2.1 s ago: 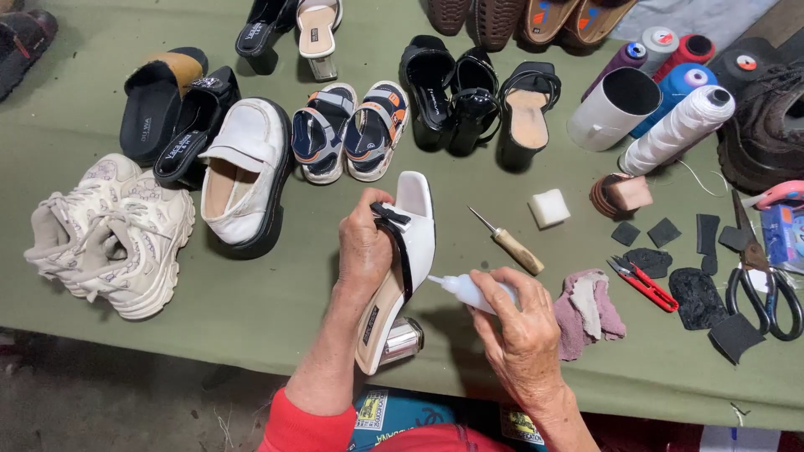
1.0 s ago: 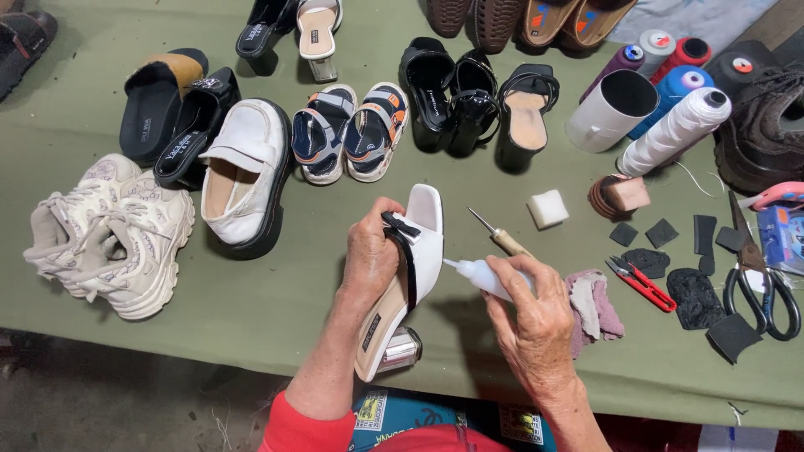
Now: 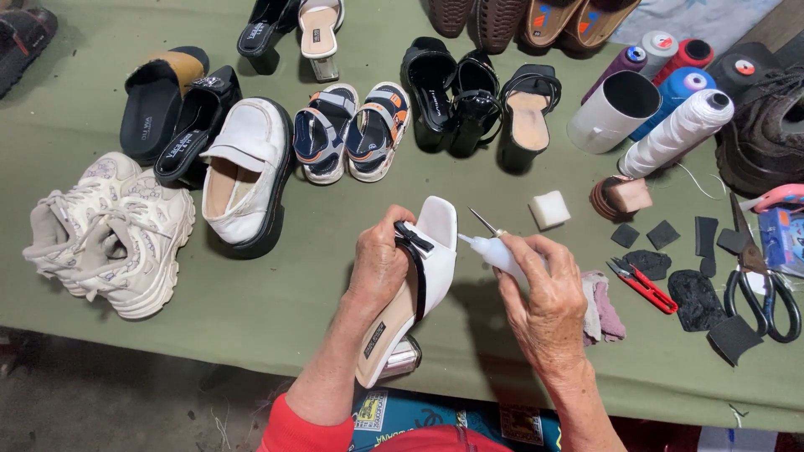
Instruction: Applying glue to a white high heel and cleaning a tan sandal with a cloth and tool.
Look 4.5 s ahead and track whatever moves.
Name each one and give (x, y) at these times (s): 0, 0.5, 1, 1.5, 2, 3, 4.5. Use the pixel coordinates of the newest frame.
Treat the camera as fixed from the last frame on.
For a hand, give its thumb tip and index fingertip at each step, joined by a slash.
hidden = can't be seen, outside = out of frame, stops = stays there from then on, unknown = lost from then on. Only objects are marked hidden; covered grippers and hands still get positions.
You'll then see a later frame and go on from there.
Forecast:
white high-heeled mule with black bow: (412, 290) (413, 293) (395, 260) (402, 247) (415, 253) (409, 261) (422, 271)
small white glue bottle: (502, 257) (506, 247) (502, 259) (493, 280) (512, 281) (491, 310) (490, 304)
left hand: (401, 245)/(412, 231) (401, 242)/(416, 229) (362, 228)/(382, 197) (372, 211)/(376, 192) (407, 213)/(422, 196) (396, 211)/(429, 190) (417, 214)/(448, 195)
right hand: (505, 265)/(507, 236) (505, 258)/(509, 230) (502, 272)/(506, 240) (489, 294)/(493, 264) (507, 293)/(514, 266) (488, 320)/(488, 292) (490, 313)/(490, 286)

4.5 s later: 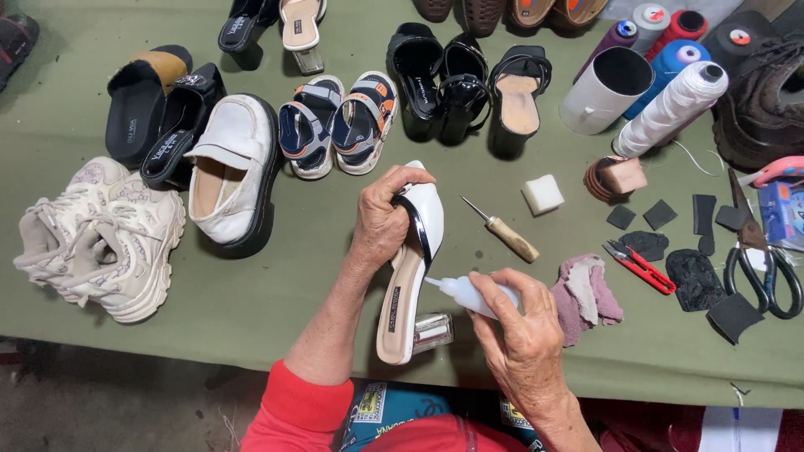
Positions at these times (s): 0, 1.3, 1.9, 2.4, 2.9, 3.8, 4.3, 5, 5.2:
white high-heeled mule with black bow: (410, 264) (406, 250) (398, 249) (393, 246) (390, 246) (377, 247) (374, 244) (390, 267) (398, 265)
small white glue bottle: (477, 294) (470, 295) (461, 309) (457, 321) (475, 310) (485, 310) (482, 314) (518, 295) (527, 294)
left hand: (403, 205)/(433, 185) (396, 191)/(423, 169) (384, 187)/(413, 164) (377, 189)/(408, 162) (375, 188)/(405, 161) (360, 179)/(387, 156) (356, 178)/(380, 155) (362, 219)/(384, 200) (363, 230)/(385, 197)
right hand: (478, 302)/(476, 275) (472, 305)/(469, 275) (464, 316)/(460, 288) (462, 329)/(453, 301) (476, 321)/(474, 290) (492, 321)/(482, 292) (487, 322)/(479, 296) (513, 310)/(516, 279) (519, 309)/(522, 278)

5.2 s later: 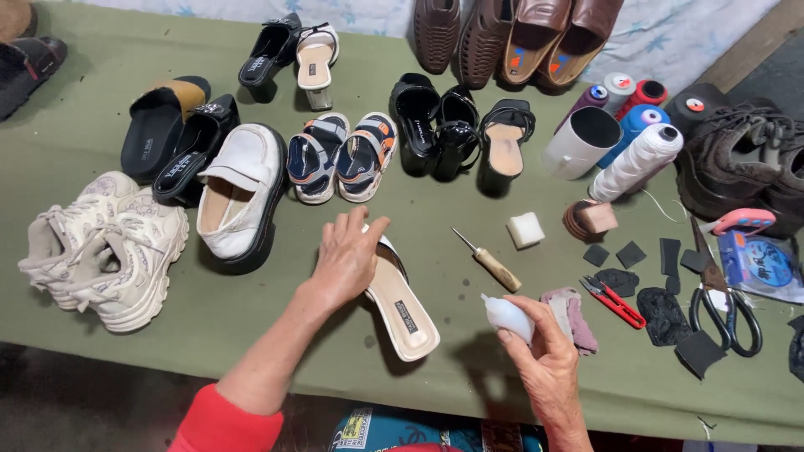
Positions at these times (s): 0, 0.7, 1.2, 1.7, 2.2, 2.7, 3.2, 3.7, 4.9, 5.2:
white high-heeled mule with black bow: (391, 289) (397, 290) (392, 288) (392, 268) (384, 250) (398, 251) (392, 260) (388, 265) (389, 270) (389, 245)
small white glue bottle: (510, 319) (533, 332) (543, 317) (558, 277) (511, 252) (514, 240) (506, 243) (504, 249) (515, 251) (515, 263)
left hand: (360, 253)/(382, 223) (368, 280)/(401, 262) (403, 295)/(421, 291) (423, 291)/(401, 259) (423, 243)/(377, 232) (437, 233)/(387, 229) (434, 242)/(381, 237) (430, 245)/(377, 243) (430, 250)/(378, 248) (419, 258)/(379, 240)
right hand: (502, 333)/(506, 304) (525, 346)/(531, 316) (535, 332)/(540, 303) (550, 292)/(558, 263) (506, 265)/(519, 238) (512, 252)/(522, 225) (503, 256)/(513, 226) (500, 259)/(510, 233) (511, 263)/(523, 235) (513, 275)/(520, 248)

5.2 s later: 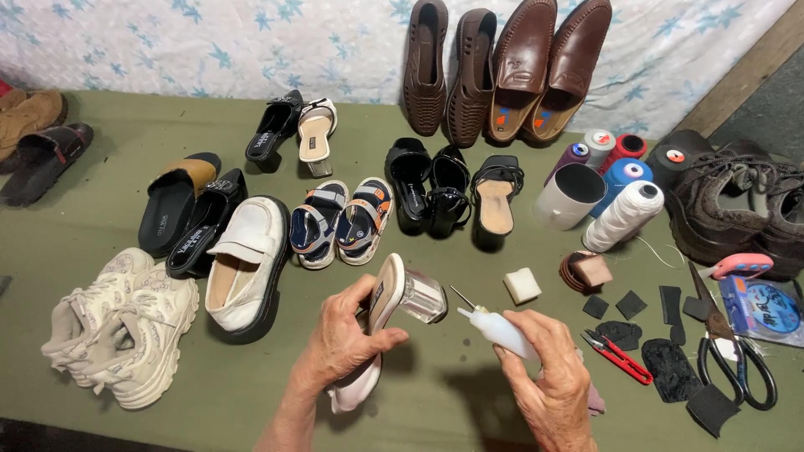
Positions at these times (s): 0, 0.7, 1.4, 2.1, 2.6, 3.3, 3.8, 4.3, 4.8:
small white glue bottle: (502, 333) (496, 341) (494, 341) (494, 343) (491, 349) (490, 349) (487, 350) (486, 352) (490, 347)
left hand: (407, 334)/(371, 312) (410, 362)/(389, 308) (408, 366)/(392, 311) (405, 365)/(389, 312) (400, 364)/(386, 310) (396, 361)/(382, 310) (394, 359)/(381, 309) (395, 362)/(381, 310) (397, 369)/(383, 315)
right hand: (503, 345)/(506, 318) (496, 353)/(500, 325) (497, 352)/(497, 325) (498, 355)/(497, 325) (496, 358)/(493, 326) (496, 360)/(492, 327) (494, 361)/(492, 329) (494, 361)/(490, 333) (493, 359)/(491, 325)

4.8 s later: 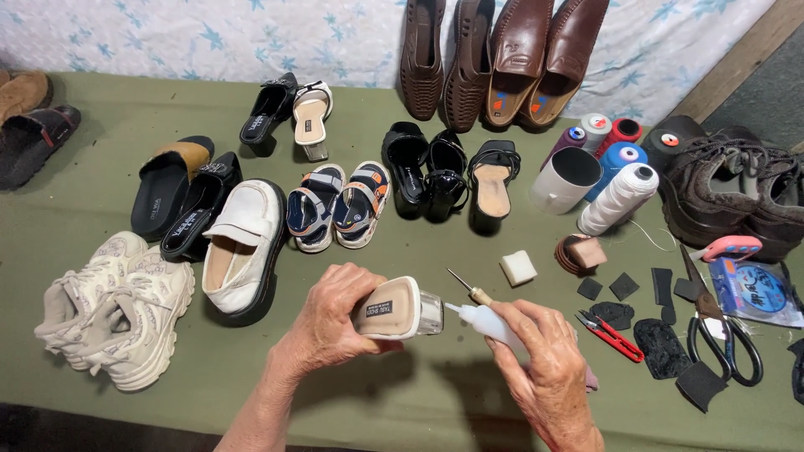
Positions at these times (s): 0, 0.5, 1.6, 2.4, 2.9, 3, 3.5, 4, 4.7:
white high-heeled mule with black bow: (386, 310) (374, 304) (367, 337) (366, 336) (368, 309) (368, 312) (380, 311) (376, 314) (362, 322)
small white glue bottle: (491, 324) (489, 331) (482, 328) (494, 324) (532, 319) (537, 320) (543, 322) (548, 322) (539, 325)
left hand: (399, 347)/(384, 294) (402, 333)/(361, 297) (409, 321)/(362, 308) (411, 316)/(365, 306) (380, 335)/(391, 292) (381, 317)/(396, 303) (380, 336)/(413, 317) (376, 341)/(408, 317) (393, 345)/(359, 313)
right hand: (494, 336)/(492, 302) (494, 339)/(491, 307) (482, 334)/(480, 305) (495, 337)/(494, 307) (528, 335)/(532, 304) (532, 333)/(538, 304) (538, 335)/(546, 307) (542, 335)/(550, 308) (533, 338)/(540, 309)

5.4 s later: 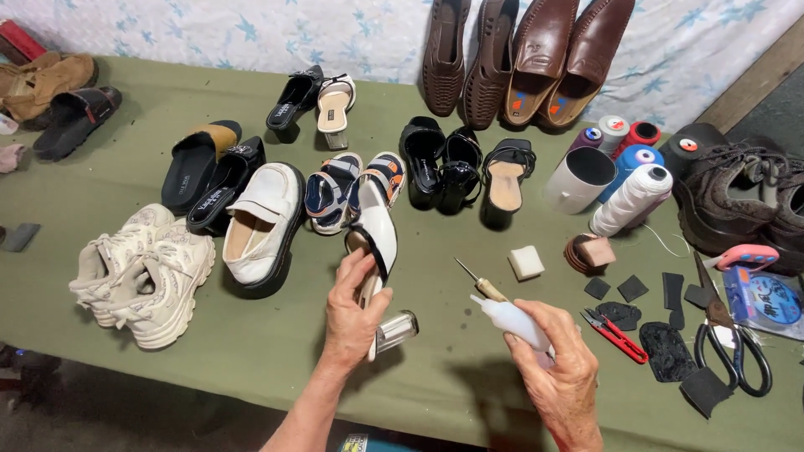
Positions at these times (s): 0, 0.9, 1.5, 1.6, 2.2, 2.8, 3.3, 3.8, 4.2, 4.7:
white high-heeled mule with black bow: (374, 266) (407, 223) (425, 226) (429, 229) (444, 239) (451, 245) (450, 244) (440, 240) (434, 239) (423, 231)
small white glue bottle: (515, 323) (473, 324) (473, 322) stops
left hand: (386, 290)/(377, 257) (410, 277)/(413, 246) (412, 287)/(422, 265) (412, 289)/(425, 269) (410, 300)/(433, 287) (412, 306)/(433, 298) (407, 306)/(432, 298) (404, 301)/(427, 287) (401, 302)/(423, 284) (399, 291)/(417, 269)
right hand: (512, 338)/(517, 307) (477, 333)/(477, 307) (476, 332)/(476, 306) (476, 333)/(476, 305) (474, 328)/(474, 300) (468, 325)/(469, 298) (471, 327)/(469, 298) (473, 329)/(471, 300) stops

